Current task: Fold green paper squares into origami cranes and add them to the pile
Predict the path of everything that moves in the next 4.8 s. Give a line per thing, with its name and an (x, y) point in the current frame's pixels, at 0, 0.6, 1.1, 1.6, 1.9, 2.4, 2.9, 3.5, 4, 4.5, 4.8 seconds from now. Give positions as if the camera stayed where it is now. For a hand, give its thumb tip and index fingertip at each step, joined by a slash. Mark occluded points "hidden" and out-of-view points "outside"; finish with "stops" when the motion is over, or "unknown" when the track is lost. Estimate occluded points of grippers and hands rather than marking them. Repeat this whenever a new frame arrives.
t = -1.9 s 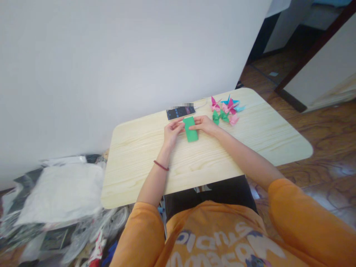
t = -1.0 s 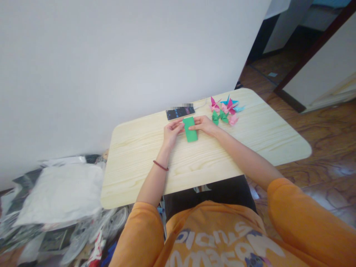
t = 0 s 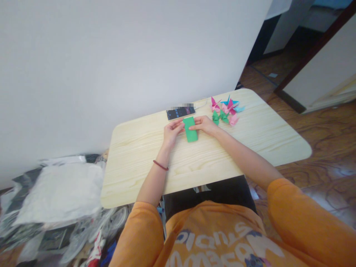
left hand: (186, 124)/(183, 120) (186, 124)/(183, 119) (186, 124)/(179, 123) (185, 123)/(177, 126) (185, 123)/(177, 126) (185, 123)/(178, 125) (185, 124)/(183, 120) (185, 123)/(183, 119) (185, 123)/(183, 119) stops

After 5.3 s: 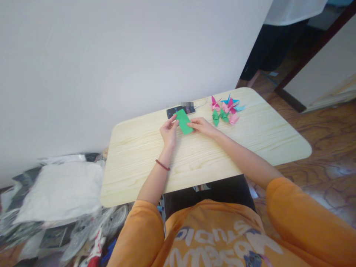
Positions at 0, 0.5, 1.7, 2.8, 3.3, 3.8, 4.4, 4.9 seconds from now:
green paper square: (184, 122) (184, 122) (192, 128) (186, 122) (185, 130) (186, 129) stops
left hand: (179, 120)/(176, 116) (179, 120)/(175, 116) (188, 125)/(185, 120) (184, 126)/(178, 123) (186, 123)/(181, 118) stops
right hand: (185, 124)/(191, 129) (186, 122)/(192, 129) (190, 116)/(194, 124) (189, 121)/(191, 119) (186, 126)/(188, 122) (186, 123)/(187, 124) (187, 122)/(190, 124) (187, 122)/(191, 124)

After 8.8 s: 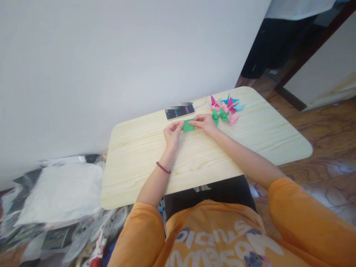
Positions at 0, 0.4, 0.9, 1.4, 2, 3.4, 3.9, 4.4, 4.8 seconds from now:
left hand: (184, 122)/(182, 122) (184, 122)/(181, 123) (180, 121)/(178, 123) (180, 121)/(178, 123) (187, 123)/(184, 124) (181, 121)/(178, 120) (178, 120)/(174, 123) (180, 120)/(177, 116) (181, 120)/(179, 117)
right hand: (187, 122)/(192, 124) (188, 117)/(193, 123) (187, 119)/(193, 126) (187, 121)/(191, 125) (187, 123)/(191, 126) (189, 120)/(192, 118) (184, 132)/(182, 120) (183, 132)/(182, 121) (183, 132)/(182, 124)

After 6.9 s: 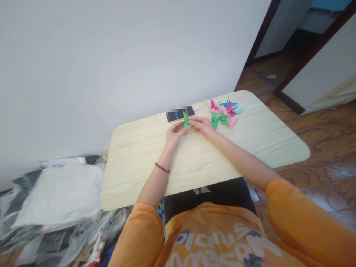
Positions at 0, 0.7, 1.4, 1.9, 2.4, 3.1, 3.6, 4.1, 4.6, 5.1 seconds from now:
left hand: (189, 128)/(185, 122) (190, 129)/(185, 122) (190, 129)/(185, 123) (179, 122)/(181, 123) (181, 128)/(175, 123) (174, 122)/(180, 122) (186, 125)/(181, 124) (186, 125)/(169, 118) (171, 120)/(164, 118) (176, 123)/(174, 122)
right hand: (188, 122)/(188, 122) (188, 122)/(189, 122) (187, 126)/(189, 125) (191, 124)/(189, 122) (191, 126)/(189, 117) (190, 123)/(190, 122) (188, 123)/(193, 120) (187, 123)/(194, 117) (189, 121)/(197, 116) (190, 126)/(188, 119)

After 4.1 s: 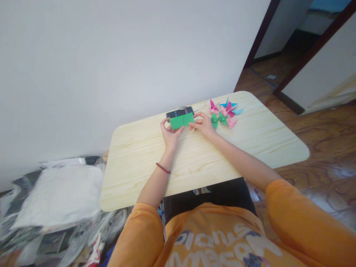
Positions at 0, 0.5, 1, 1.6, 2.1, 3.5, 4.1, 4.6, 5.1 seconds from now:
green paper square: (182, 121) (184, 117) (182, 121) (182, 128) (184, 124) (186, 129) stops
left hand: (186, 126)/(169, 119) (171, 120)/(164, 119) (176, 123)/(174, 123) (179, 125)/(173, 121) (184, 128)/(180, 121) (190, 131)/(189, 130) (183, 124)/(182, 125) (184, 126)/(180, 125) (185, 127)/(179, 126)
right hand: (187, 124)/(194, 118) (189, 121)/(196, 117) (190, 126)/(187, 120) (191, 130)/(183, 129) (187, 127)/(189, 124) (188, 127)/(193, 125) stops

